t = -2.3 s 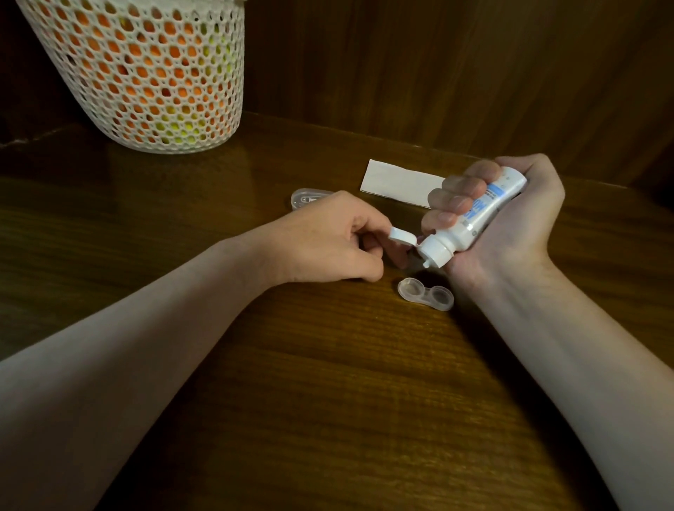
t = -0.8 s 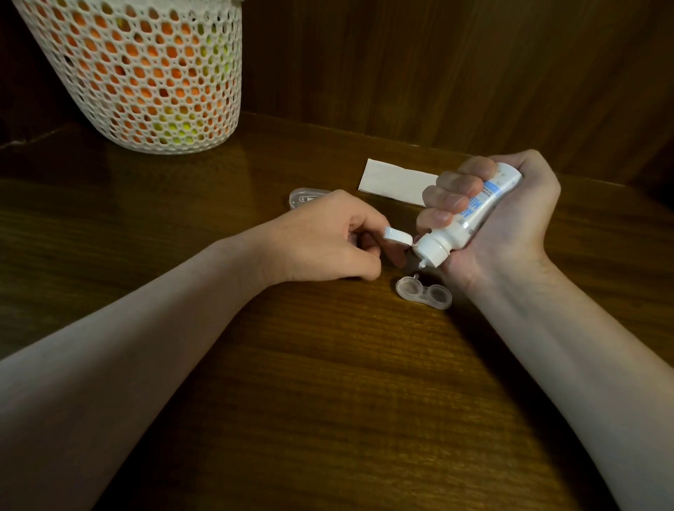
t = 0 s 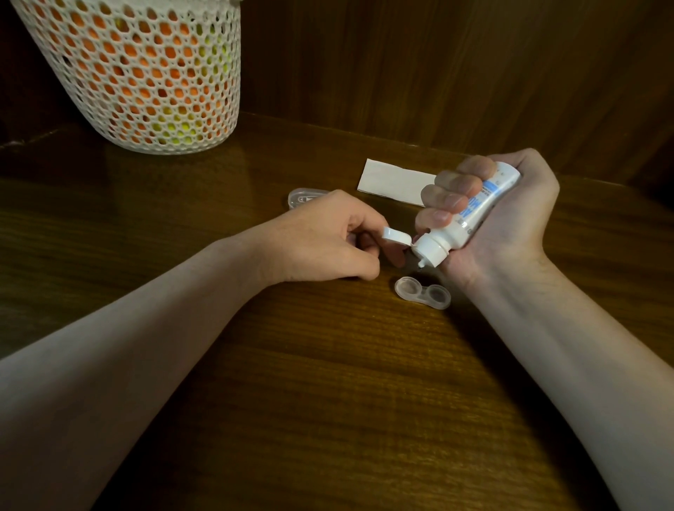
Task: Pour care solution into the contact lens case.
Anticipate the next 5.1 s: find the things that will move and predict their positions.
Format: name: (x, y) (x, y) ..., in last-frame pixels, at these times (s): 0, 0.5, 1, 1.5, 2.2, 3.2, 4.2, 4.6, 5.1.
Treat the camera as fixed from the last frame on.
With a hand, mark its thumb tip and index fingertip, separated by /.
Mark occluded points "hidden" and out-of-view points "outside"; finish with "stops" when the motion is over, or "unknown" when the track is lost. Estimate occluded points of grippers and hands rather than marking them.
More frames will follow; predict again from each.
white care solution bottle: (470, 211) (469, 211) (468, 212) (498, 216) (492, 221) (468, 214) (469, 213) (468, 213) (456, 184)
left hand: (370, 269)/(385, 269) (370, 269)/(385, 270) (369, 268)/(386, 268) (372, 266)/(402, 263) (369, 266)/(401, 262) (372, 270)/(385, 272) (371, 269)/(389, 269) (372, 270)/(388, 268) (410, 211)/(406, 146)
right hand: (484, 163)/(482, 181) (484, 161)/(482, 179) (477, 163)/(479, 181) (502, 163)/(510, 185) (498, 172)/(500, 188) (478, 161)/(480, 183) (481, 163)/(479, 182) (479, 162)/(480, 182) (528, 125)/(467, 137)

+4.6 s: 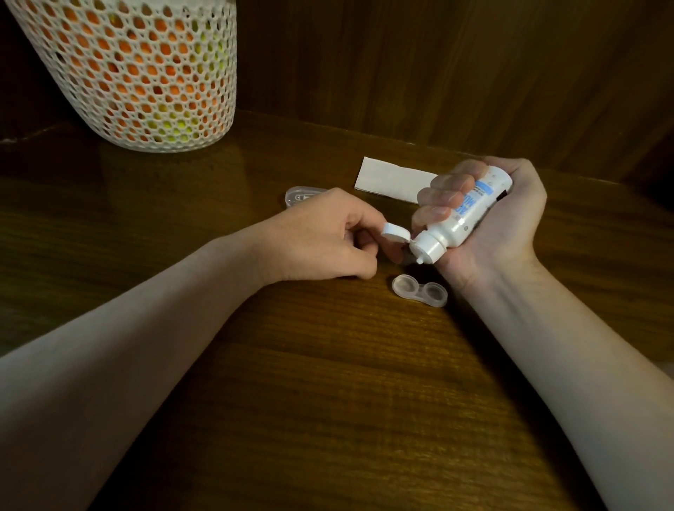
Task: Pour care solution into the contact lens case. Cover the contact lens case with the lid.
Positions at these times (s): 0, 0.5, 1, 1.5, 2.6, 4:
white care solution bottle: (464, 212) (453, 182) (416, 146) (398, 147) (420, 145) (600, 236)
left hand: (369, 269)/(385, 267) (407, 210)/(403, 145) (396, 150)/(365, 89) (361, 140)/(332, 58) (392, 148)/(389, 72) (407, 220)/(412, 223)
right hand: (475, 161)/(476, 181) (524, 123)/(463, 136) (453, 104)/(398, 142) (388, 152)/(387, 133) (393, 159)/(402, 135) (414, 237)/(431, 185)

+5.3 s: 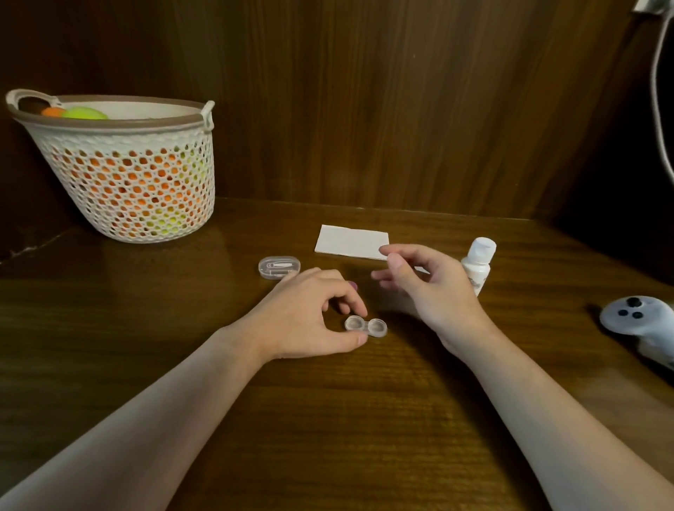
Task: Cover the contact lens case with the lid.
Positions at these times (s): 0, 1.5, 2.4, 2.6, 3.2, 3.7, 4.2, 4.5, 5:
clear contact lens case: (366, 327) (352, 319) stops
left hand: (368, 332)/(367, 315) (352, 324)/(352, 312) stops
right hand: (390, 257)/(383, 244) (369, 319)/(364, 287) (363, 324)/(358, 294) (366, 326)/(360, 298) (364, 328)/(358, 300) (359, 327)/(357, 300) (361, 327)/(360, 305) (357, 330)/(355, 300) (357, 326)/(353, 299)

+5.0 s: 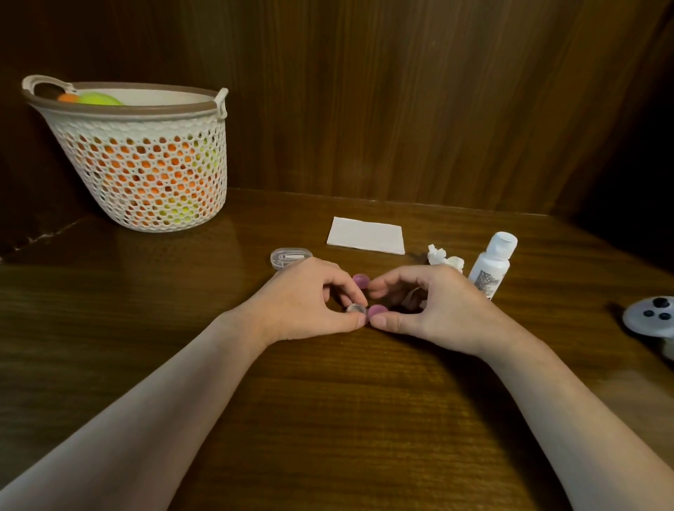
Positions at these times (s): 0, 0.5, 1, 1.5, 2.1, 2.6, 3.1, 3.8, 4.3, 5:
left hand: (363, 315)/(367, 304) (365, 317)/(369, 303) (364, 316)/(368, 305) (363, 317)/(369, 305) (364, 316)/(368, 306) (363, 315)/(368, 305) (364, 315)/(369, 306) (364, 315)/(370, 305) (366, 316)/(369, 301) (363, 274)/(378, 261)
right hand: (370, 320)/(366, 293) (375, 320)/(367, 289) (370, 322)/(371, 295) (375, 324)/(372, 296) (375, 322)/(371, 307) (372, 323)/(370, 306) (371, 323)/(372, 308) (365, 320)/(372, 308) (375, 319)/(375, 306) (406, 243)/(402, 280)

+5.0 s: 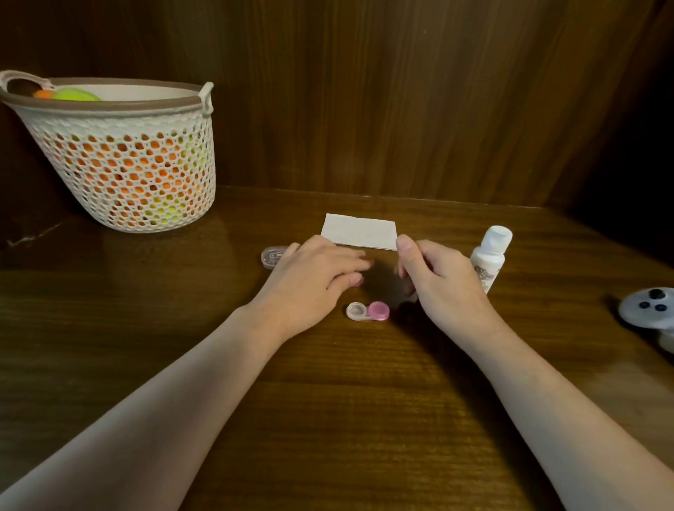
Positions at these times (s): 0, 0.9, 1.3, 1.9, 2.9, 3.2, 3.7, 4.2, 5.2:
pink lens case lid: (357, 280) (362, 256) (365, 262) (357, 306) stops
left hand: (356, 271)/(371, 257) (355, 254)/(358, 226) (337, 238)/(349, 229) (338, 265)/(350, 268) (341, 268)/(352, 269) (358, 297)/(360, 286) (365, 314)/(370, 291) (368, 316)/(366, 304) (357, 314)/(373, 297)
right hand: (399, 238)/(396, 277) (362, 268)/(368, 231) (363, 273)/(362, 252) (355, 316)/(347, 297) (353, 319)/(342, 290) (373, 322)/(365, 290) (371, 316)/(374, 295) stops

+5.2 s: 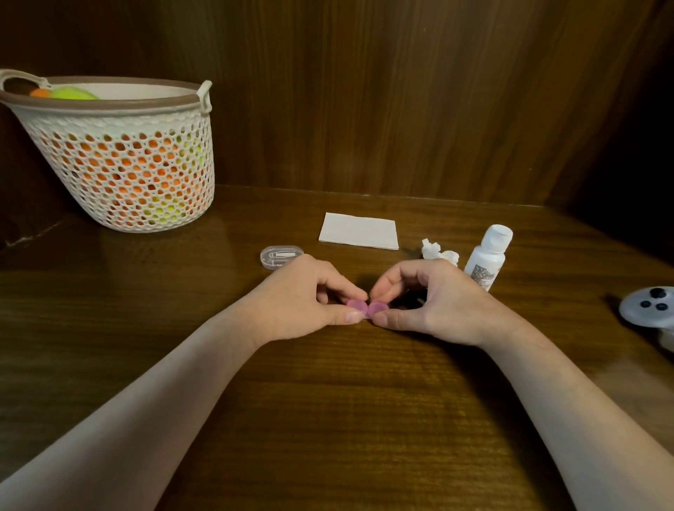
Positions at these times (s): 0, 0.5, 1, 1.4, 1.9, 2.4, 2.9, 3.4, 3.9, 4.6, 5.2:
left hand: (357, 314)/(373, 297) (367, 309)/(371, 288) (357, 310)/(372, 293) (359, 311)/(371, 285) (359, 310)/(373, 287) (368, 311)/(372, 256) (369, 313)/(371, 254) (379, 318)/(357, 294) (360, 311)/(366, 298) (368, 309)/(360, 299) (357, 310)/(371, 298)

